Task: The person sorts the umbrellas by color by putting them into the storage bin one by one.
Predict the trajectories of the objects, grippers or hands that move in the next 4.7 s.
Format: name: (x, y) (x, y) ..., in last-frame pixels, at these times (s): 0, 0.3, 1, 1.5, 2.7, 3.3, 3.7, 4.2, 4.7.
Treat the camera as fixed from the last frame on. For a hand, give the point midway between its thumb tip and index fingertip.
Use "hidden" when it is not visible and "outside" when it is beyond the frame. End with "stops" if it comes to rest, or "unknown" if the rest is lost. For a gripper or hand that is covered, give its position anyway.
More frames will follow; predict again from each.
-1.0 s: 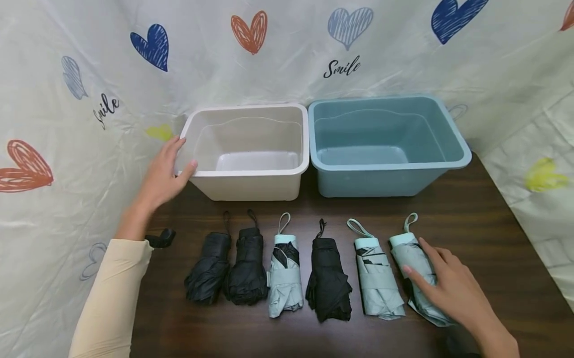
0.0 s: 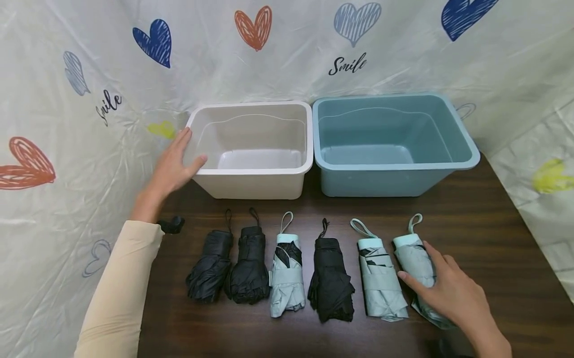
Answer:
light blue folded umbrella: (422, 279) (421, 279) (425, 277) (424, 259) (412, 211) (370, 167) (328, 141) (287, 126) (260, 126)
right hand: (424, 256) (424, 256) (428, 255) (427, 240) (413, 196) (370, 158) (328, 132) (285, 120) (258, 124)

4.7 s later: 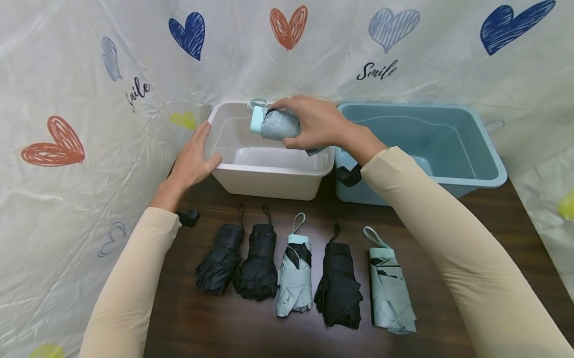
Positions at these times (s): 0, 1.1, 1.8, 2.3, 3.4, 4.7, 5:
light blue folded umbrella: (286, 125) (295, 158) stops
right hand: (285, 123) (295, 136) (334, 181) (375, 226) (397, 277) (406, 280) (405, 280)

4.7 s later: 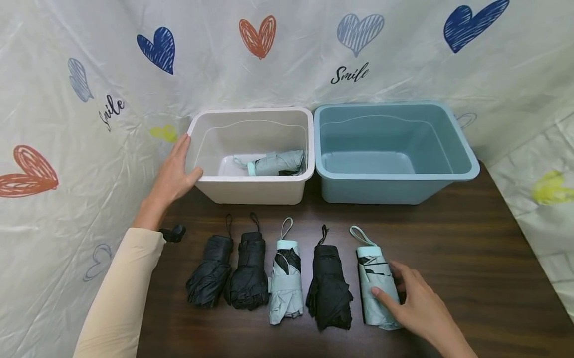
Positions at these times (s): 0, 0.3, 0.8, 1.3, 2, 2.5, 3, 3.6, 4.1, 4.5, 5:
light blue folded umbrella with black patches: (378, 286) (378, 287) (378, 288) (376, 286) (376, 286) (377, 286) (378, 287) (380, 273) (386, 256) (385, 246) (381, 232)
right hand: (390, 276) (389, 276) (386, 277) (383, 274) (384, 276) (386, 278) (387, 278) (389, 264) (394, 247) (393, 237) (390, 223)

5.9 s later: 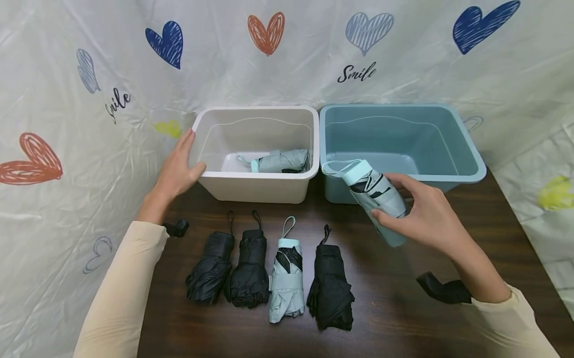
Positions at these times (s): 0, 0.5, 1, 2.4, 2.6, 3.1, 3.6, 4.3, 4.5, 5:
light blue folded umbrella with black patches: (378, 201) (362, 181) (342, 157) (298, 131) (288, 131) (271, 142) (281, 160) stops
right hand: (387, 195) (370, 175) (347, 150) (302, 126) (293, 129) (275, 138) (297, 144) (322, 205) (332, 223) (340, 256)

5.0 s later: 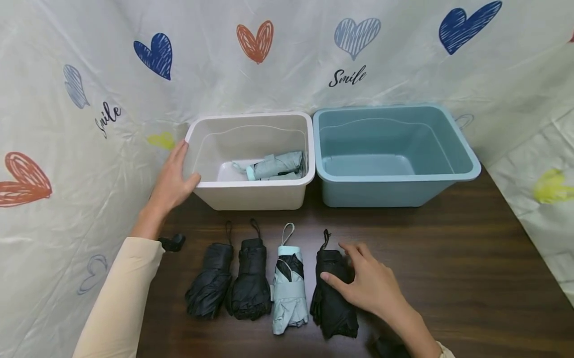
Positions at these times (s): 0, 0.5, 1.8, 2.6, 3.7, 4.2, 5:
black folded umbrella: (334, 293) (333, 293) (331, 293) (337, 294) (361, 262) (374, 235) (396, 188)
right hand: (339, 260) (338, 274) (335, 278) (342, 280) (365, 249) (374, 223) (396, 179)

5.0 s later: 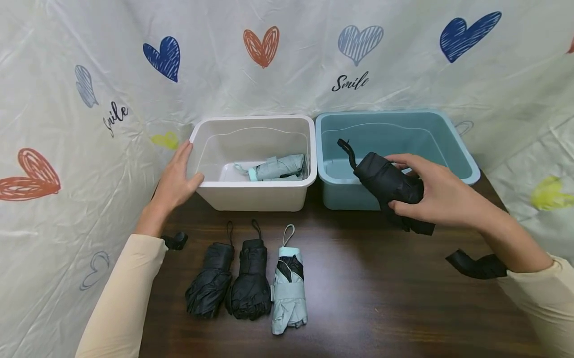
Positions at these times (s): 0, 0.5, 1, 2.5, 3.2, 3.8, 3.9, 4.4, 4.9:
black folded umbrella: (396, 191) (413, 166) (421, 145) (402, 173) stops
right hand: (397, 183) (416, 157) (423, 139) (417, 156) (411, 166) (409, 174) (410, 174) (427, 162) (448, 155)

